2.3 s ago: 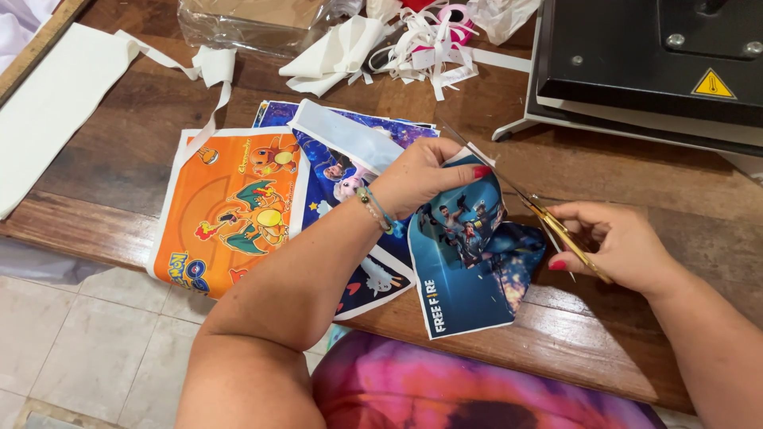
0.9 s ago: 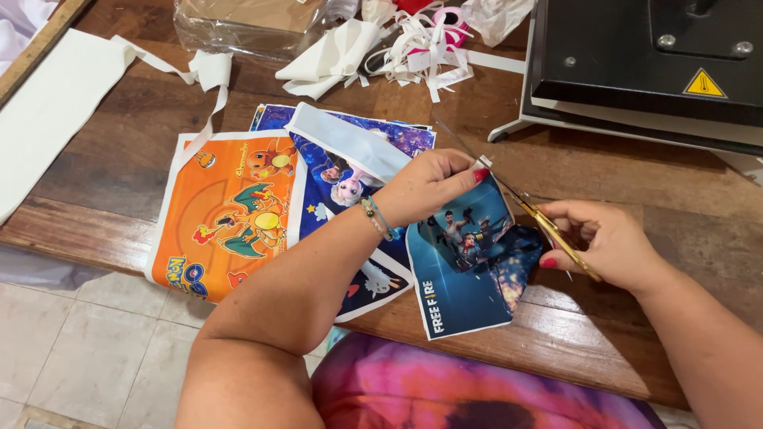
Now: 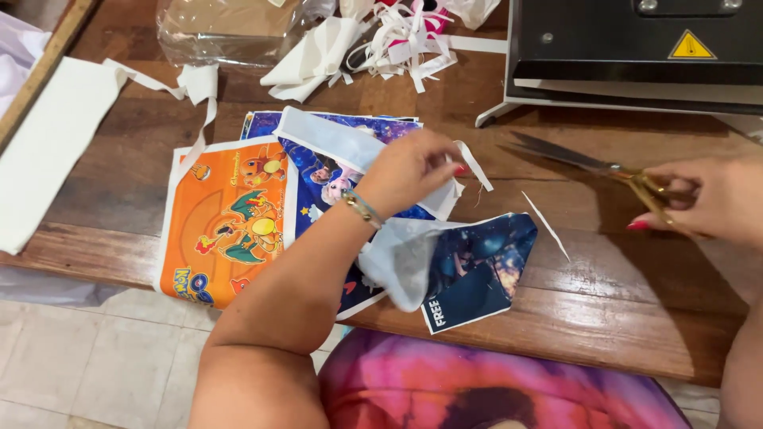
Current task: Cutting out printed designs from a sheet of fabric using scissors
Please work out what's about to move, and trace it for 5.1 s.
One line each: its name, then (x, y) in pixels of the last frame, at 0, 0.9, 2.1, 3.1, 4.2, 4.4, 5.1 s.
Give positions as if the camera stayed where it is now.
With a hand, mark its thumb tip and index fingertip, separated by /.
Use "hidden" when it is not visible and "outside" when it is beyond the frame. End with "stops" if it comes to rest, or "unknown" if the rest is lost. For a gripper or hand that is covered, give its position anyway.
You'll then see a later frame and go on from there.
gold-handled scissors: (620, 173) (623, 165) (624, 152) stops
teal Free Fire fabric print: (453, 268) (459, 278) (534, 265) (517, 321) (511, 317) (391, 286) (346, 217)
fabric sheet with three cartoon prints: (300, 214) (300, 214) (300, 214) (300, 214) (169, 196) (114, 201) (121, 215)
left hand: (462, 170)/(453, 165) (427, 243)/(404, 229) (455, 187)/(446, 196) (513, 266)/(536, 249) (38, 203)/(53, 183) outside/(4, 205) (266, 188)/(239, 170)
right hand: (636, 225)/(643, 175) (657, 188)/(662, 164) (580, 188)/(573, 187) (527, 250)/(524, 237) (447, 250)/(480, 270) (333, 194)/(375, 221) (400, 149)/(406, 128)

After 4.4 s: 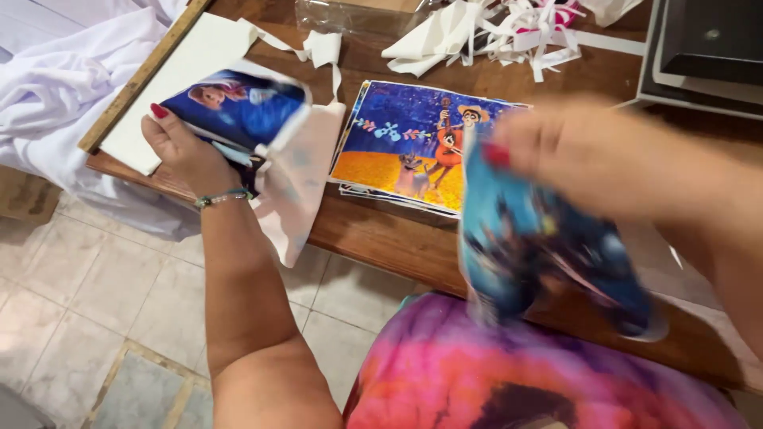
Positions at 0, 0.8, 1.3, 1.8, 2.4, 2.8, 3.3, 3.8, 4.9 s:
teal Free Fire fabric print: (542, 238) (447, 187) (439, 158) (455, 143) (447, 148) (472, 150) stops
fabric sheet with three cartoon prints: (256, 137) (245, 155) (245, 155) (245, 155) (245, 155) (261, 162) (245, 148) (93, 77) (614, 283)
thin white fabric sliver: (675, 254) (675, 254) (675, 254) (675, 254) (675, 254) (656, 239) (636, 223) hidden hidden
left hand: (160, 113)/(178, 124) (380, 150)/(359, 129) (381, 110)/(376, 93) (411, 92)/(399, 51) (385, 127)/(361, 102) (249, 138)/(173, 107) (225, 145)/(223, 138) outside (503, 161)/(517, 156)
right hand: (501, 146)/(534, 177) (511, 133)/(521, 113) (520, 133)/(536, 112) (514, 130)/(535, 103) (463, 165)/(474, 117) (574, 228)/(589, 185) (636, 238)/(647, 241) (522, 76)/(542, 7) outside

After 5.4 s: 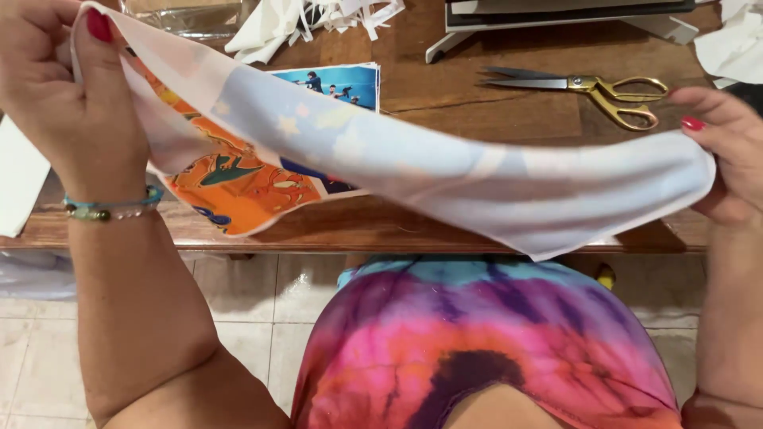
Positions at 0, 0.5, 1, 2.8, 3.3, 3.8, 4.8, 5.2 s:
gold-handled scissors: (579, 83) (579, 83) (579, 83) hidden hidden outside (398, 402) (387, 390)
fabric sheet with three cartoon prints: (358, 155) (332, 178) (354, 157) (405, 144) (396, 157) (365, 183) (335, 172) (333, 168)
left hand: (87, 10)/(95, 24) (70, 10)/(59, 22) (230, 101)/(215, 99) (544, 219)/(564, 182) (522, 222)/(538, 183) (310, 313)/(336, 273) (270, 260)/(283, 256) (263, 243)/(272, 240)
right hand: (683, 136)/(677, 107) (635, 171)/(651, 211) (565, 161)/(582, 180) unknown

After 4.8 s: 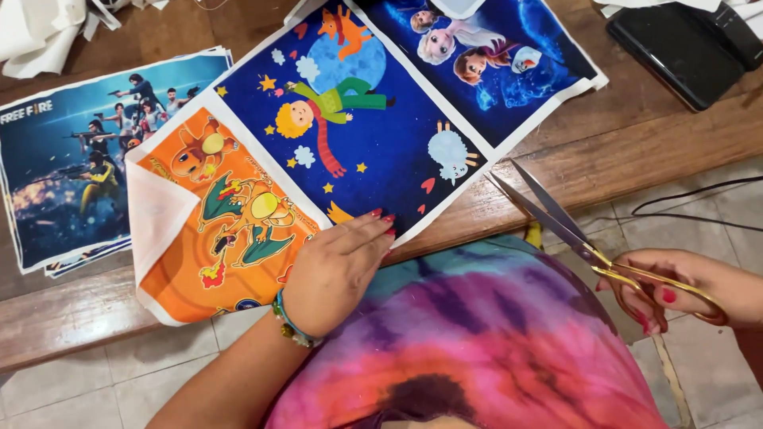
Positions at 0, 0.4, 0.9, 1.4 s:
gold-handled scissors: (593, 254) (584, 253) (559, 201) (564, 205)
left hand: (389, 251)/(395, 236) (380, 236)/(385, 225) (383, 247)/(400, 237) (396, 233)/(358, 170)
right hand: (658, 296)/(600, 292) (655, 284)/(596, 290) (610, 243)/(567, 237) (604, 248)/(574, 239)

